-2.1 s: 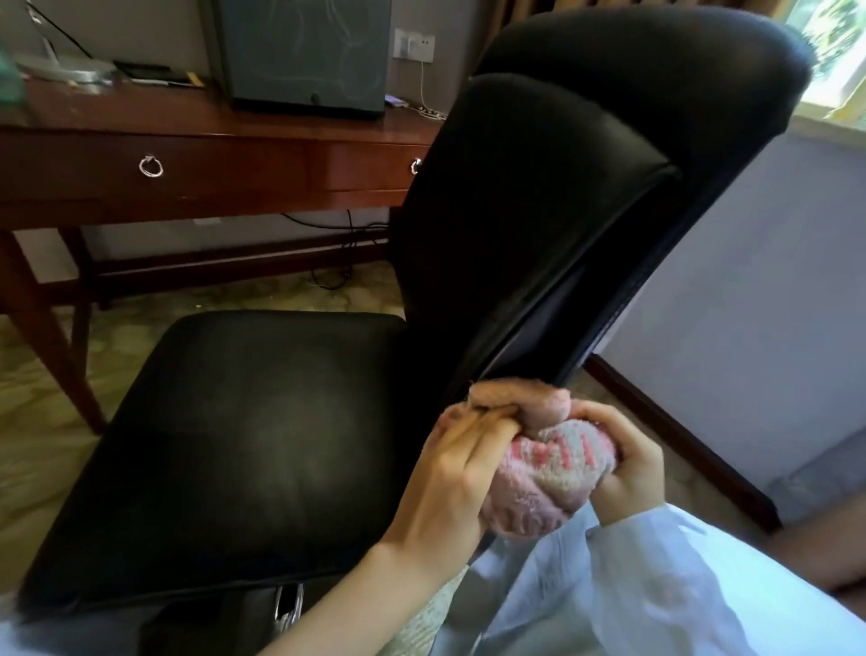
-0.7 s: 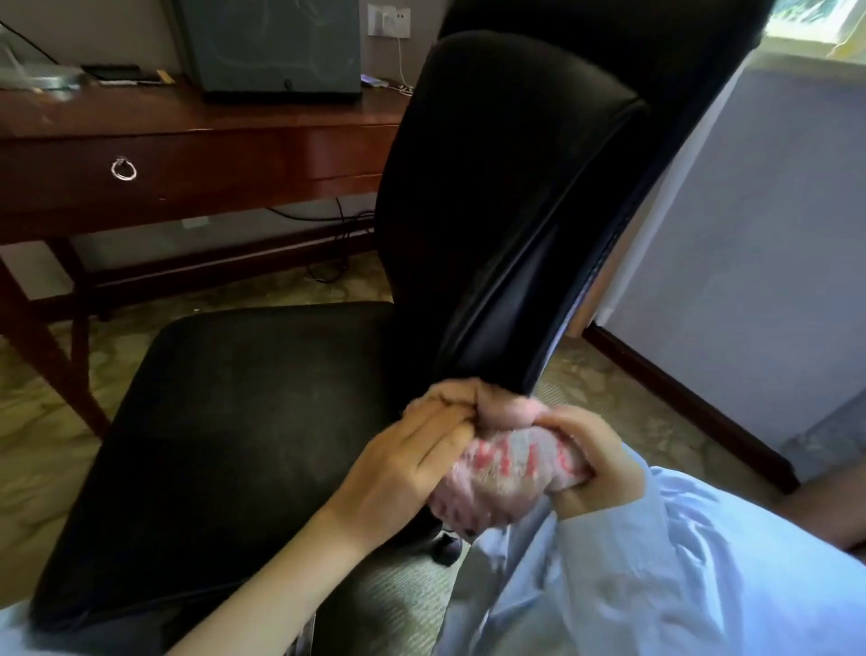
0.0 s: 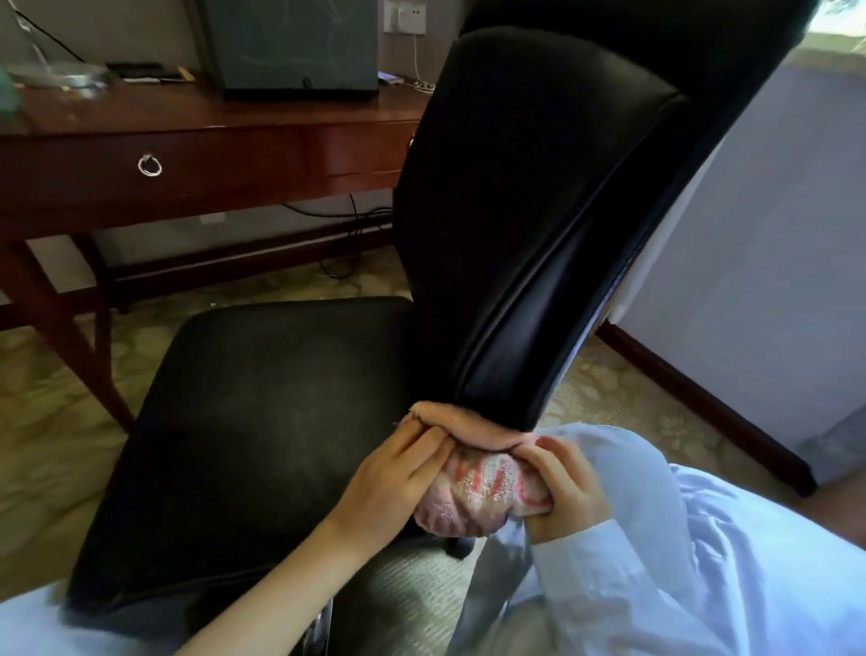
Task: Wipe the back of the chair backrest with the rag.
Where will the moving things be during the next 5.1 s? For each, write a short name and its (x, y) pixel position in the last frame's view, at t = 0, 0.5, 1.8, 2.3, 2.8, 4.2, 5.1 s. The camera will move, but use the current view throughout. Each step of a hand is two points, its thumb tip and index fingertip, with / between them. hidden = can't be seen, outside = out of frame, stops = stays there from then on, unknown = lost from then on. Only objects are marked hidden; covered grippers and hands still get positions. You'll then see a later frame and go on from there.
left hand: (442, 461)/(449, 432) (499, 314)/(498, 267) (457, 393)/(460, 360) (455, 479)/(479, 476) (477, 468)/(487, 441) (492, 463)/(503, 455) (491, 419)/(510, 397)
right hand: (513, 482)/(514, 443) (598, 346)/(613, 310) (526, 396)/(519, 373) (482, 467)/(483, 465) (560, 432)/(547, 415) (550, 434)/(533, 426) (544, 379)/(536, 367)

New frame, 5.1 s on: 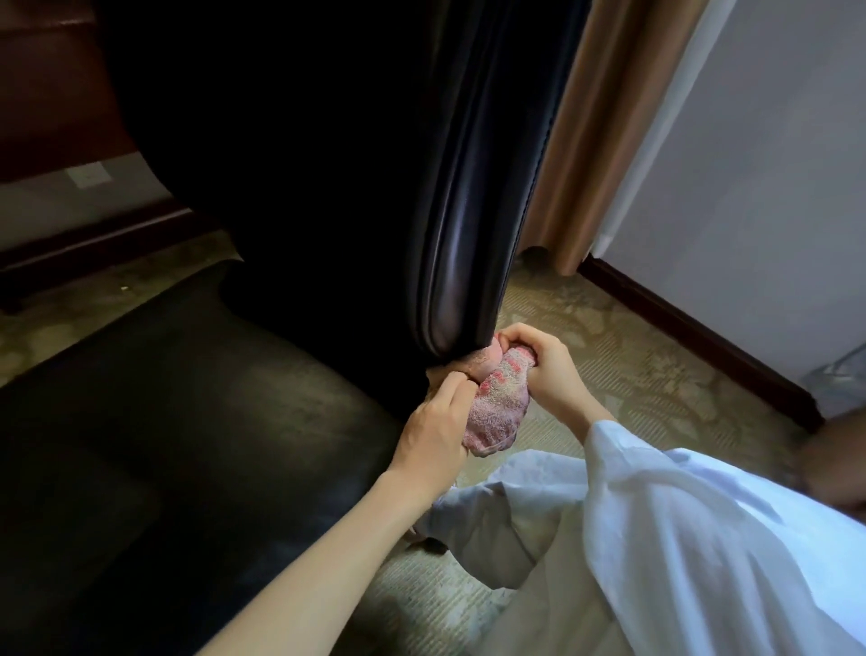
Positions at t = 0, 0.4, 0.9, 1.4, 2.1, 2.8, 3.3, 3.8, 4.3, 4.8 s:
left hand: (445, 438)/(470, 403) (450, 466)/(459, 458) (321, 607)/(370, 546) outside outside outside outside outside outside outside
right hand: (515, 370)/(502, 357) (473, 434)/(470, 431) (426, 525)/(406, 508) outside/(286, 623) (348, 646)/(328, 611) outside outside/(232, 653) outside outside outside/(323, 607)

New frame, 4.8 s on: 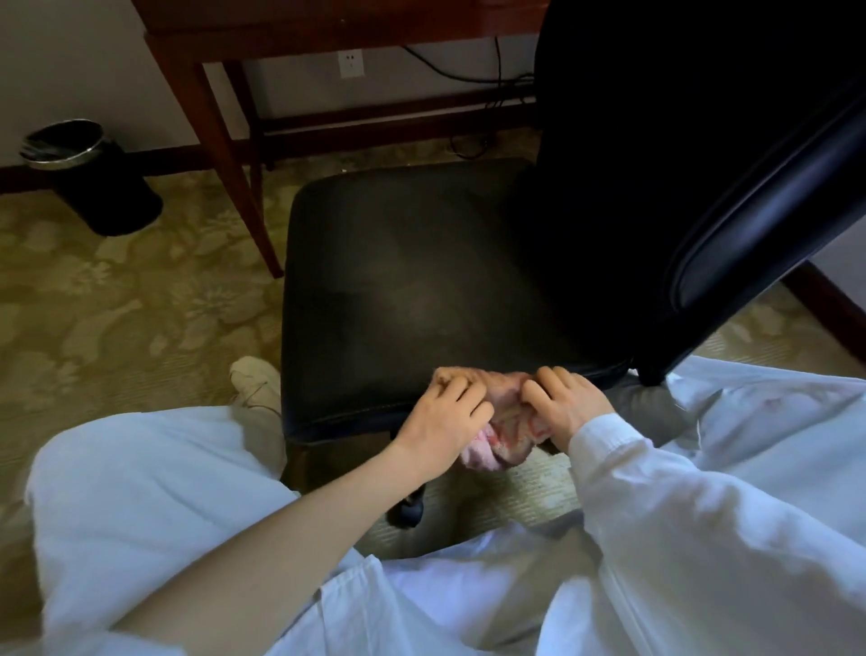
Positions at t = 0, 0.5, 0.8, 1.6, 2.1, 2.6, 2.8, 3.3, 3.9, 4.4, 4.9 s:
left hand: (453, 450)/(468, 425) (274, 467)/(297, 447) (335, 484)/(341, 467) (318, 461)/(339, 426) (383, 469)/(399, 445) (485, 471)/(516, 432) (376, 509)/(411, 461) (447, 479)/(473, 450) (422, 447)/(442, 429) (242, 437)/(278, 397) (471, 472)/(497, 426)
right hand: (552, 459)/(530, 394) (355, 468)/(352, 459) (417, 454)/(412, 441) (367, 450)/(359, 431) (471, 440)/(448, 414) (571, 433)/(569, 421) (470, 438)/(480, 448) (548, 420)/(553, 425) (530, 460)/(517, 421) (344, 430)/(323, 395) (592, 460)/(563, 403)

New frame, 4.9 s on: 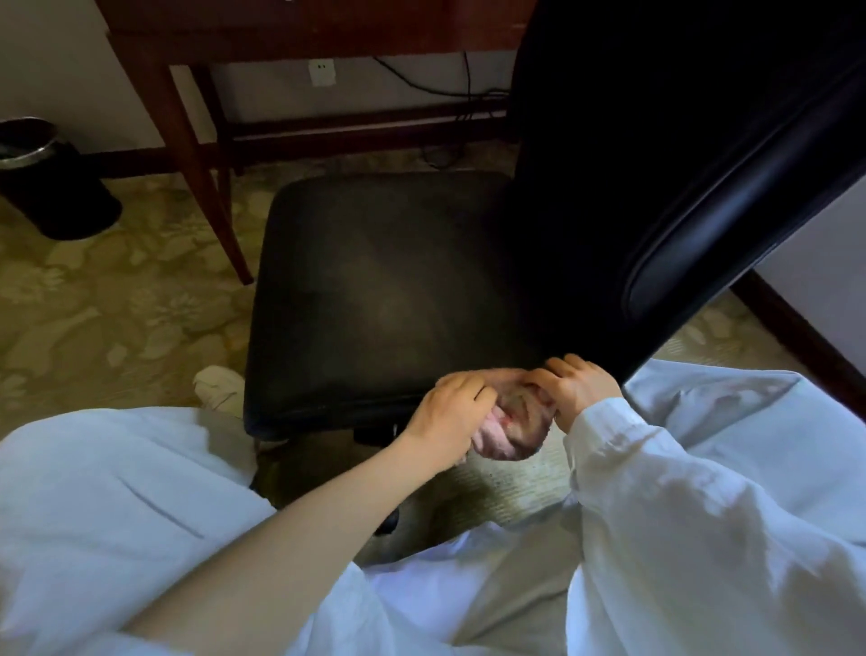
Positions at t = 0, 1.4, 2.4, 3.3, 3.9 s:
black leather office chair: (534, 243) (525, 235) (527, 210) (546, 208) (546, 208)
left hand: (447, 472)/(471, 426) (332, 452)/(344, 422) (382, 384)/(416, 343) (325, 282)/(364, 266) (334, 280)/(367, 265)
right hand: (561, 456)/(533, 403) (411, 465)/(391, 424) (517, 406)/(485, 352) (482, 335)/(471, 268) (456, 332)/(438, 277)

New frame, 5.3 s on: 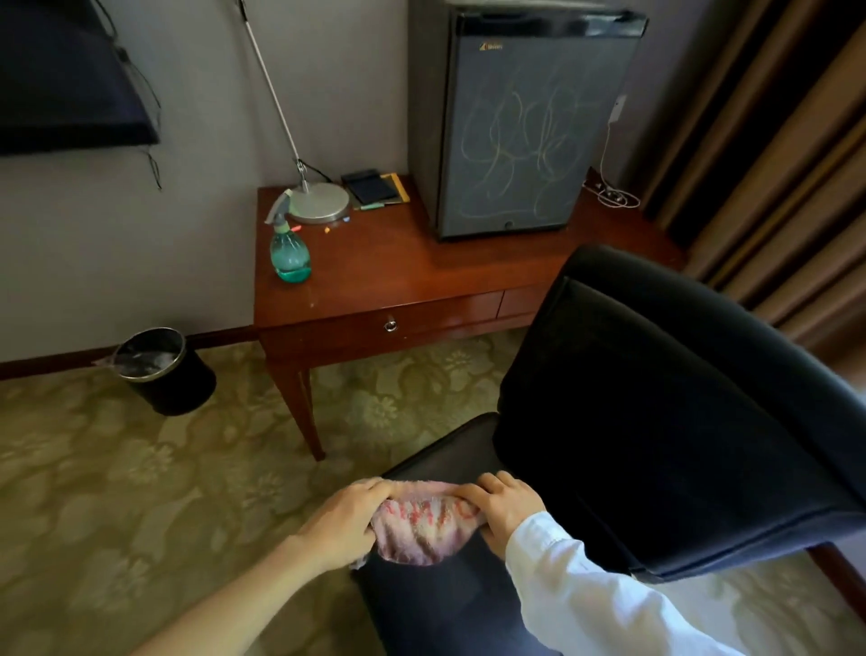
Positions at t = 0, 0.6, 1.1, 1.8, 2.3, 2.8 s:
left hand: (377, 517)/(402, 482) (331, 503)/(361, 465) (272, 435)/(306, 398) (188, 294)/(217, 267) (244, 260)/(270, 238) (296, 251)/(316, 235)
right hand: (485, 570)/(459, 515) (447, 567)/(424, 506) (392, 484)/(370, 433) (278, 297)/(273, 263) (327, 266)/(320, 238) (368, 251)/(362, 227)

